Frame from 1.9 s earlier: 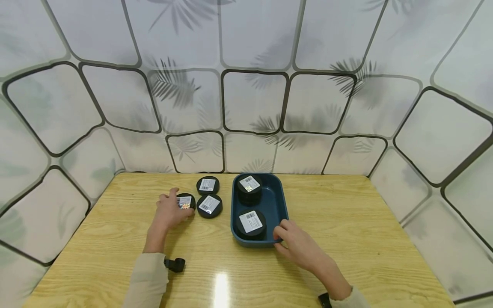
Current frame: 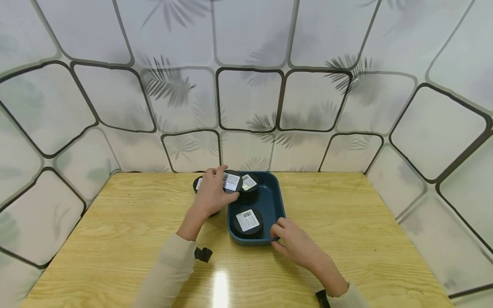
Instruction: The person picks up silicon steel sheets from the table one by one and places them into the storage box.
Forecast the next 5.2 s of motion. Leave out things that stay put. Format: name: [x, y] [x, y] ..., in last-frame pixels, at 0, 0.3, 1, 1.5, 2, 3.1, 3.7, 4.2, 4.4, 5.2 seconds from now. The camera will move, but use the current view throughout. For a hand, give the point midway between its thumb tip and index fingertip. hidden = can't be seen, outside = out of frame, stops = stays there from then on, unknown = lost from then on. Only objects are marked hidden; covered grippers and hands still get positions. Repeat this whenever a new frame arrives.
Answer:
black round disc with white label: [230, 182] [246, 185] [265, 198] [267, 204] [267, 208] [268, 210] [268, 210] stops
left hand: [232, 179] [247, 182] [268, 195] [270, 200] [270, 203] [270, 210] [269, 208] [270, 207] [270, 206] [266, 199]

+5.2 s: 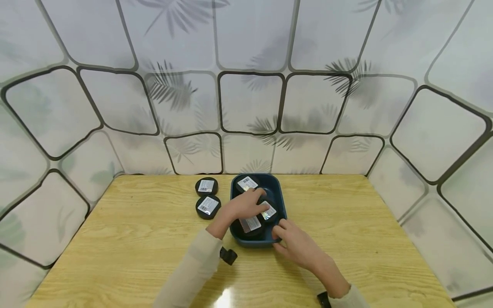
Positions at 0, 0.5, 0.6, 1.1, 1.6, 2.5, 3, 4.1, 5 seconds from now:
left hand: [267, 200] [237, 189] [229, 188] [213, 193] [207, 194] [203, 201] [203, 204] [211, 205] [210, 204]

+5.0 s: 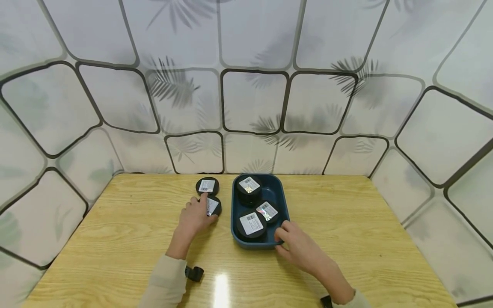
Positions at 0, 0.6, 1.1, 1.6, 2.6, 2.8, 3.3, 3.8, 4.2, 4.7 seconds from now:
black round disc with white label: [210, 206] [207, 207] [207, 207] [206, 206] [209, 208] [211, 208] [211, 204] [210, 197] [216, 189] [237, 185]
left hand: [211, 204] [209, 205] [208, 205] [209, 205] [210, 205] [211, 205] [212, 200] [210, 194] [217, 186] [236, 181]

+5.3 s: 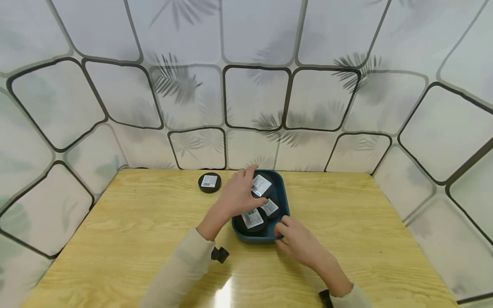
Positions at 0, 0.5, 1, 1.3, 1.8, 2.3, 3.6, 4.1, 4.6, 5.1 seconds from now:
black round disc with white label: [260, 186] [271, 194] [272, 199] [271, 202] [270, 204] stops
left hand: [261, 182] [274, 191] [274, 195] [273, 198] [271, 201] [271, 202] [237, 182] [212, 183] [206, 183] [205, 183]

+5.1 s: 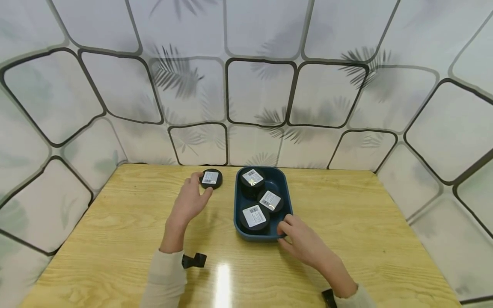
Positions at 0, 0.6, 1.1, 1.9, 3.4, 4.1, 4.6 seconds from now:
black round disc with white label: [210, 178] [211, 178] [211, 178] [212, 179] [206, 193] [207, 203] [209, 207]
left hand: [207, 181] [210, 181] [213, 184] [212, 177] [207, 192] [210, 201] [213, 206]

